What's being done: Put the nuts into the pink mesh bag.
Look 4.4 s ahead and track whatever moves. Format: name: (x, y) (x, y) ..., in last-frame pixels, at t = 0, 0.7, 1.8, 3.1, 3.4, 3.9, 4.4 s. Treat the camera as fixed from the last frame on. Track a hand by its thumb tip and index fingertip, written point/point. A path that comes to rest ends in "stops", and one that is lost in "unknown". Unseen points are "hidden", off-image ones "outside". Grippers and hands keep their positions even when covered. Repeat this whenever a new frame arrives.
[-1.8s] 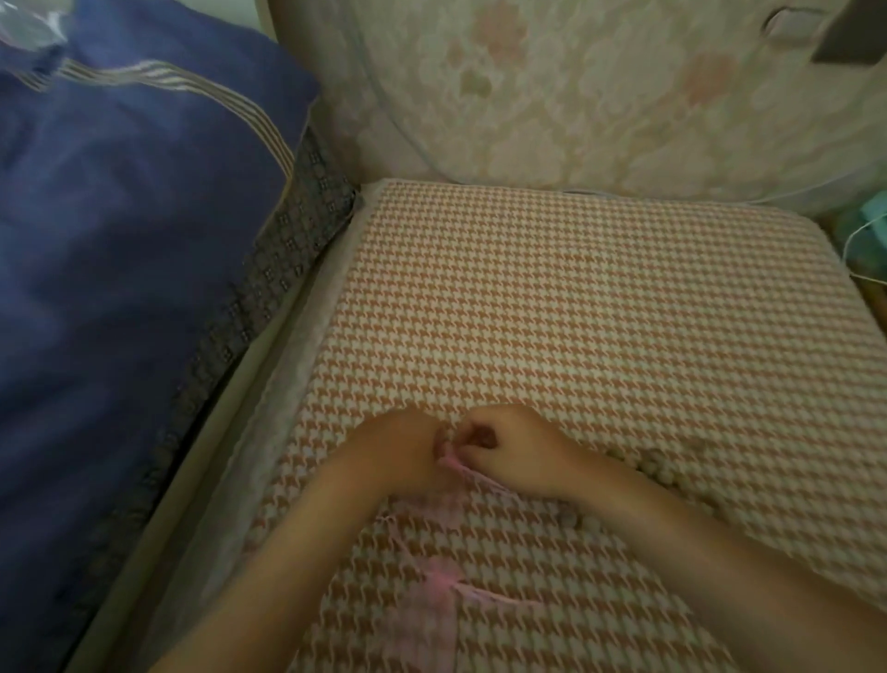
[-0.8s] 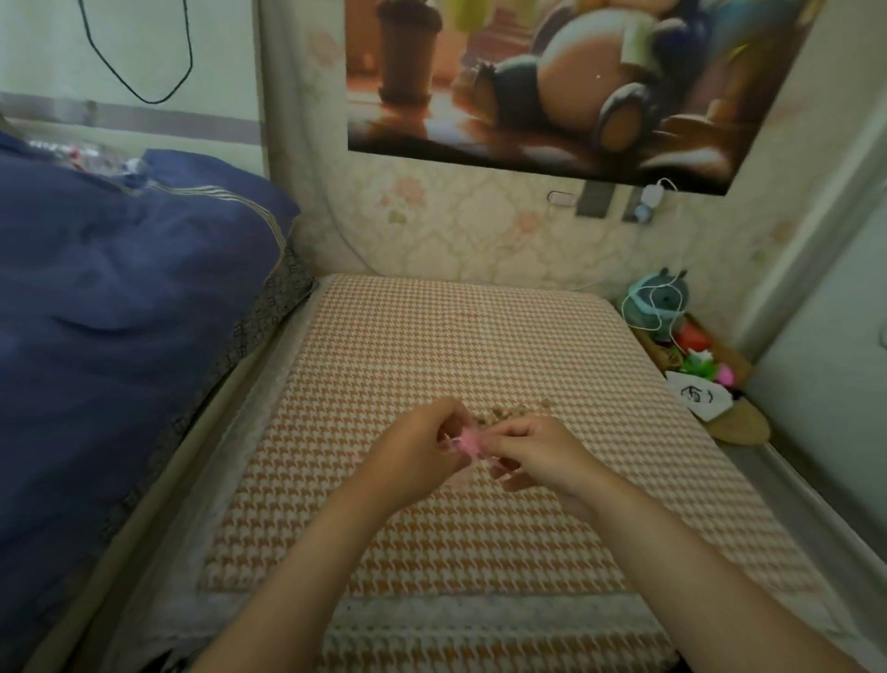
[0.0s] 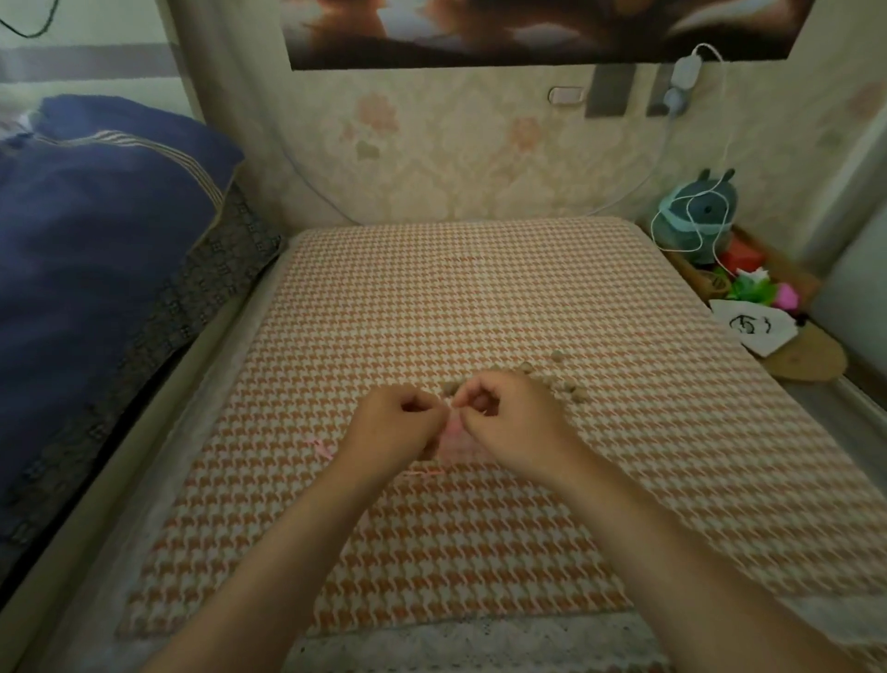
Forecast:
pink mesh drawstring bag: (456, 440) (440, 483) (443, 502) (433, 419) (426, 426) (420, 418) (425, 431)
left hand: (437, 416)/(445, 422) (439, 434)/(442, 435) (439, 456)/(438, 461) (382, 380)/(390, 325) (433, 423)/(436, 404) (403, 380)/(393, 411) (413, 415)/(420, 403)
right hand: (461, 406)/(452, 410) (437, 432)/(437, 437) (454, 455)/(447, 455) (451, 408)/(460, 424) (437, 419)/(436, 416) (492, 376)/(455, 367) (455, 412)/(448, 404)

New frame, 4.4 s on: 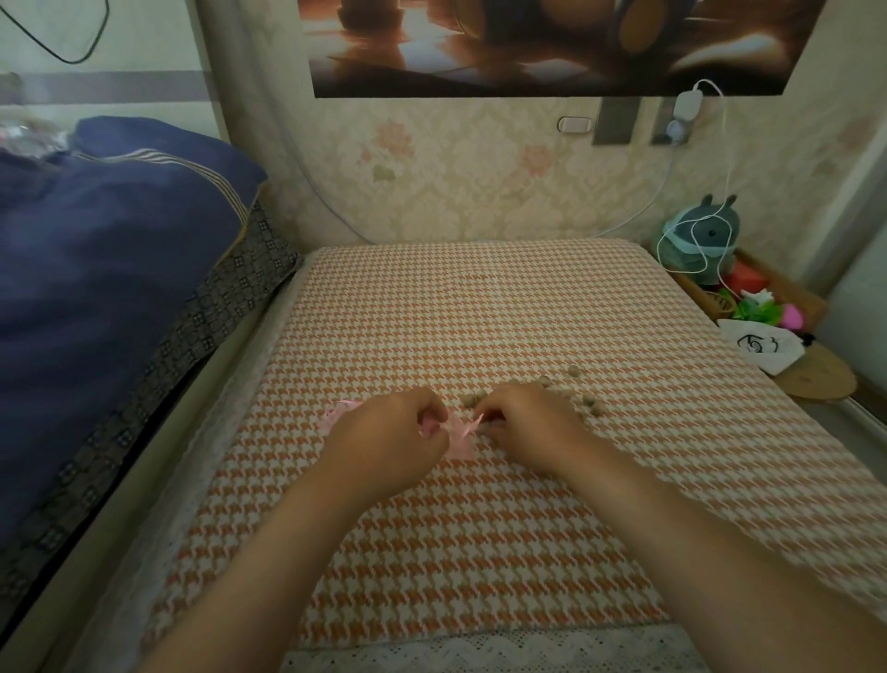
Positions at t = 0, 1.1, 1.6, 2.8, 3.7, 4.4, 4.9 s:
pink mesh drawstring bag: (457, 437) (467, 436) (472, 424) (523, 441) (525, 433) (532, 441) (510, 433)
left hand: (443, 422)/(447, 411) (464, 397)/(466, 412) (455, 411)/(463, 398) (525, 404)/(527, 401) (492, 368)/(487, 361) (528, 387)/(518, 413) (496, 409)/(506, 410)
right hand: (478, 423)/(470, 415) (486, 398)/(465, 404) (493, 420)/(480, 414) (544, 410)/(523, 410) (546, 394)/(538, 412) (547, 403)/(532, 414) (555, 423)/(541, 417)

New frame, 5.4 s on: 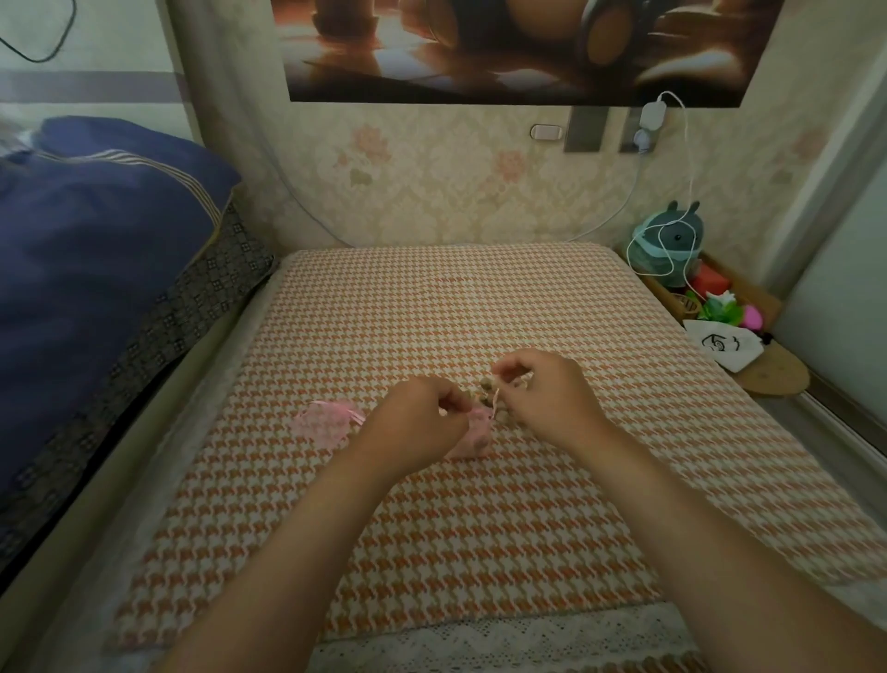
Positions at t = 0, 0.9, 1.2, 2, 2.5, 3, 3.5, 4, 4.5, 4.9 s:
pink mesh drawstring bag: (473, 433) (471, 421) (474, 416) (477, 428) (484, 430) (431, 421) (433, 421) (452, 431) (466, 428) (501, 432)
left hand: (462, 408)/(472, 408) (445, 373)/(455, 372) (427, 401)/(449, 383) (472, 368)/(472, 364) (482, 403)/(485, 398) (417, 397)/(427, 392) (419, 397)/(431, 391) (439, 405)/(452, 402) (463, 391)/(470, 382) (458, 397)/(485, 391)
right hand: (493, 378)/(491, 370) (480, 390)/(506, 426) (479, 385)/(483, 419) (494, 398)/(502, 427) (502, 396)/(488, 410) (477, 408)/(460, 394) (457, 402)/(449, 395) (440, 396)/(441, 389) (481, 397)/(466, 403) (522, 403)/(505, 414)

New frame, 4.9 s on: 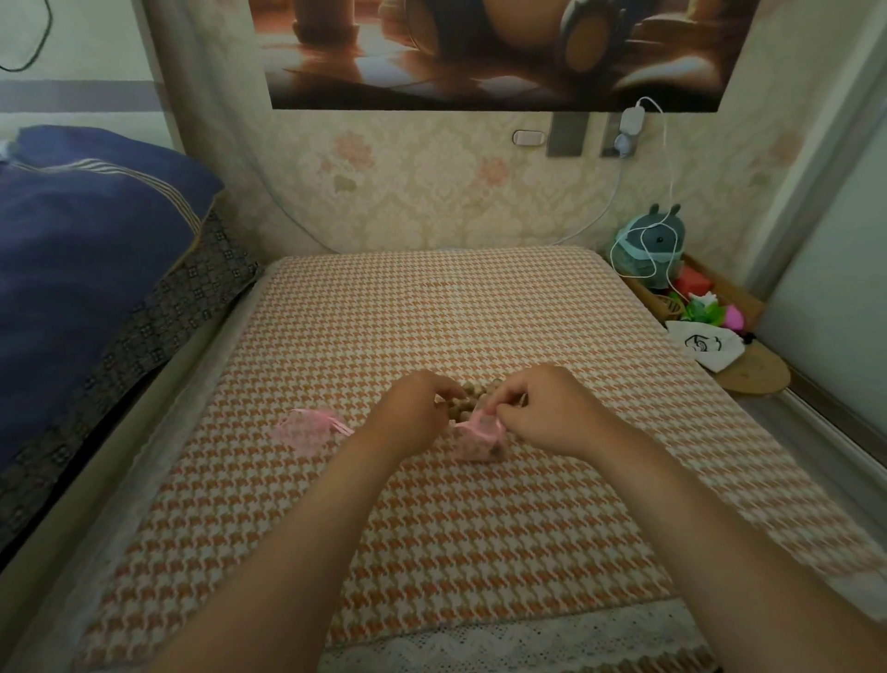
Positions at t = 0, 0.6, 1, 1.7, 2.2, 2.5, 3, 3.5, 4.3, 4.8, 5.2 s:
pink mesh drawstring bag: (480, 437) (484, 433) (487, 433) (430, 407) (411, 411) (406, 410) (402, 410) (401, 409) (407, 405) (408, 407) (404, 414)
left hand: (439, 402)/(466, 396) (469, 367)/(467, 365) (498, 396)/(499, 395) (420, 379)/(426, 381) (391, 385)/(410, 388) (391, 390)/(403, 378) (389, 393)/(399, 372) (389, 391)/(398, 370) (396, 388)/(406, 370) (395, 387)/(407, 370) (396, 401)/(410, 379)
right hand: (501, 407)/(484, 419) (502, 399)/(481, 405) (510, 400)/(490, 407) (481, 384)/(467, 377) (455, 393)/(421, 388) (440, 394)/(434, 387) (426, 359)/(421, 350) (418, 361)/(409, 354) (437, 390)/(431, 388) (406, 363)/(402, 353) (399, 387)/(397, 385)

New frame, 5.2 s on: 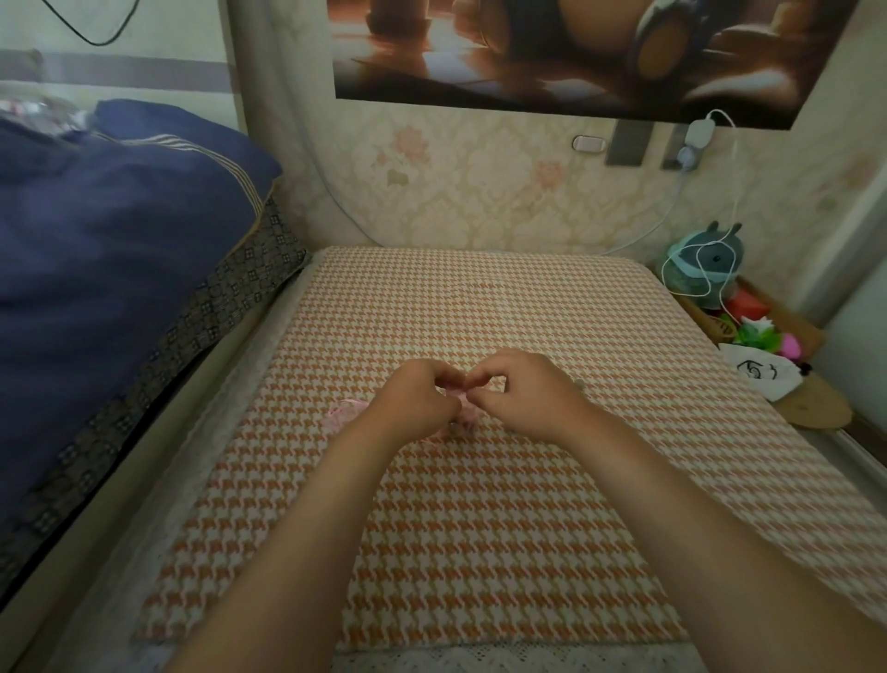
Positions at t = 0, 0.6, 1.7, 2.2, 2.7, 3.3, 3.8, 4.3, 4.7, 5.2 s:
pink mesh drawstring bag: (463, 415) (551, 450) (571, 461) (576, 456) (535, 428) (518, 432) (515, 419) (526, 418) stops
left hand: (456, 401)/(469, 380) (513, 407)/(525, 397) (586, 414)/(587, 413) (574, 414)/(565, 434) (522, 398)/(539, 402) (516, 398)/(522, 392) (493, 385)/(503, 374) (528, 443)/(526, 407) (529, 440)/(523, 402) (534, 424)/(532, 381)
right hand: (462, 388)/(457, 384) (564, 425)/(565, 444) (588, 432)/(577, 444) (608, 404)/(590, 400) (580, 438)/(567, 432) (520, 393)/(519, 385) (514, 416)/(515, 409) (533, 411)/(525, 404) (524, 412)/(523, 412) (531, 404)/(519, 409)

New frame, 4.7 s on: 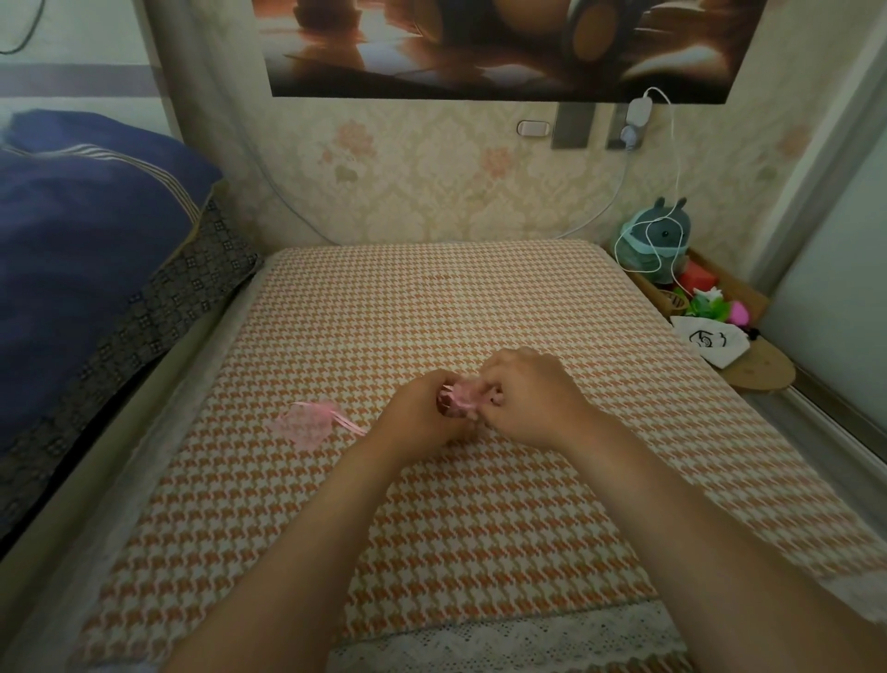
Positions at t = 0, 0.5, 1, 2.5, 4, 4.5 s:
pink mesh drawstring bag: (466, 405) (468, 409) (462, 410) (445, 420) (446, 423) (453, 409)
left hand: (474, 426)/(468, 390) (475, 410)/(471, 368) (455, 369)/(449, 396) (433, 383)/(447, 383) (435, 386)/(456, 387) (468, 433)/(462, 387)
right hand: (467, 399)/(468, 399) (472, 391)/(462, 397) (526, 403)/(504, 398) (447, 410)/(442, 411) (462, 389)/(449, 395) (457, 399)/(452, 404)

